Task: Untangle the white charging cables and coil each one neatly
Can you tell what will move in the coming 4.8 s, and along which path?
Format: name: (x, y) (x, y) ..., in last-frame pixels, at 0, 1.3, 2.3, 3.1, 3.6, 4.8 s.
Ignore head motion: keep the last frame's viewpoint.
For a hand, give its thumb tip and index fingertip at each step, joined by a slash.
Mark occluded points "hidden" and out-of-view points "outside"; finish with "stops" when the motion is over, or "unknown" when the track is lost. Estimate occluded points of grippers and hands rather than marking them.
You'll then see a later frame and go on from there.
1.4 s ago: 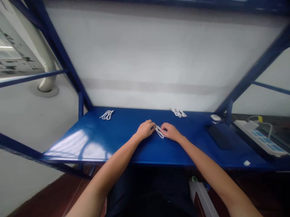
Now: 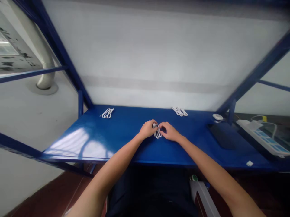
white charging cable: (158, 131) (154, 125) (153, 126) (152, 125) (150, 125) (150, 125)
left hand: (157, 127)/(157, 124) (128, 112)/(127, 112) (146, 122)/(148, 124) (134, 119)/(134, 118) (123, 122)/(122, 123) (114, 118)/(115, 120)
right hand: (161, 131)/(160, 130) (175, 123)/(179, 120) (173, 124)/(173, 126) (179, 125)/(179, 126) (184, 124)/(184, 126) (190, 124)/(189, 126)

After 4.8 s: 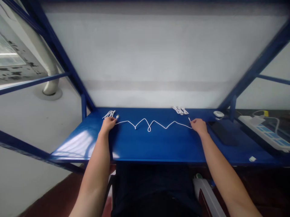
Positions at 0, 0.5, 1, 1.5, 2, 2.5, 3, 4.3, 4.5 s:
white charging cable: (151, 125) (151, 125) (150, 126) (152, 124) (152, 124) (150, 125) (152, 127) (157, 127) (157, 128)
left hand: (116, 119)/(117, 121) (121, 121)/(121, 122) (123, 121)/(122, 122) (116, 118)/(117, 120) (115, 118)/(115, 120) (133, 121)/(133, 120) (145, 121)/(146, 123) (155, 128)/(158, 127) (155, 127)/(157, 125)
right hand: (191, 122)/(190, 124) (184, 124)/(183, 124) (183, 124)/(182, 124) (193, 122)/(192, 123) (192, 122)/(191, 123) (169, 127)/(166, 126) (158, 129)/(153, 124) (158, 128)/(155, 124) (158, 128)/(155, 126)

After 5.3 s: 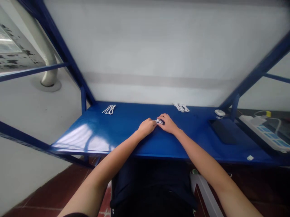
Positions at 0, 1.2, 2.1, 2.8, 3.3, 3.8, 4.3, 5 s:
white charging cable: (159, 122) hidden hidden hidden (169, 123) (167, 122) (168, 120) (168, 118)
left hand: (157, 125)/(157, 126) (155, 124)/(155, 126) (161, 113)/(160, 116) (159, 112)/(159, 117) (170, 126)/(166, 125) (167, 125)/(165, 124) (166, 122)/(164, 123) (166, 122)/(164, 123)
right hand: (158, 124)/(156, 119) (159, 125)/(157, 124) (158, 111)/(161, 118) (160, 112)/(161, 120) (164, 117)/(171, 122) (164, 116)/(169, 122) (197, 114)/(198, 114) (198, 116)/(197, 116)

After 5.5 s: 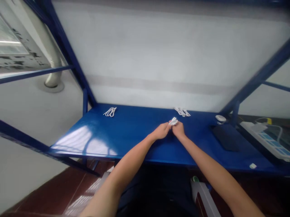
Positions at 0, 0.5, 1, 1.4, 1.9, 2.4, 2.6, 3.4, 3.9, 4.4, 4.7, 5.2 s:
white charging cable: (173, 122) (165, 120) (169, 122) (170, 126) (171, 124) (168, 121) (167, 121) (167, 122) (166, 123) (167, 123) stops
left hand: (170, 124)/(169, 130) (164, 121)/(164, 126) (169, 123)/(167, 128) (171, 128)/(166, 133) (170, 124)/(167, 125) (167, 122)/(164, 124) (164, 122)/(163, 124) (163, 126)/(162, 125) (163, 127)/(162, 126) (163, 127)/(163, 126) (164, 128)/(165, 127) (166, 126)/(166, 126)
right hand: (170, 123)/(169, 123) (166, 122)/(165, 124) (167, 123)/(167, 123) (167, 128)/(166, 125) (167, 126)/(167, 123) (164, 125)/(165, 126) (163, 125)/(164, 127) (162, 124)/(166, 129) (162, 125)/(165, 130) (163, 125)/(166, 131) (164, 124)/(166, 131) (164, 125)/(167, 128)

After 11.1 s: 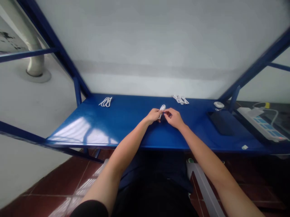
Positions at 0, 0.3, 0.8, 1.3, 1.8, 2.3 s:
left hand: (165, 110)/(162, 116) (164, 111)/(161, 116) (165, 111)/(162, 116) (166, 113)/(163, 118) (158, 110)/(158, 111) (156, 109)/(154, 108)
right hand: (164, 114)/(163, 113) (164, 113)/(163, 114) (164, 112)/(165, 113) (166, 112)/(166, 108) (165, 112)/(165, 111) (163, 110)/(165, 106)

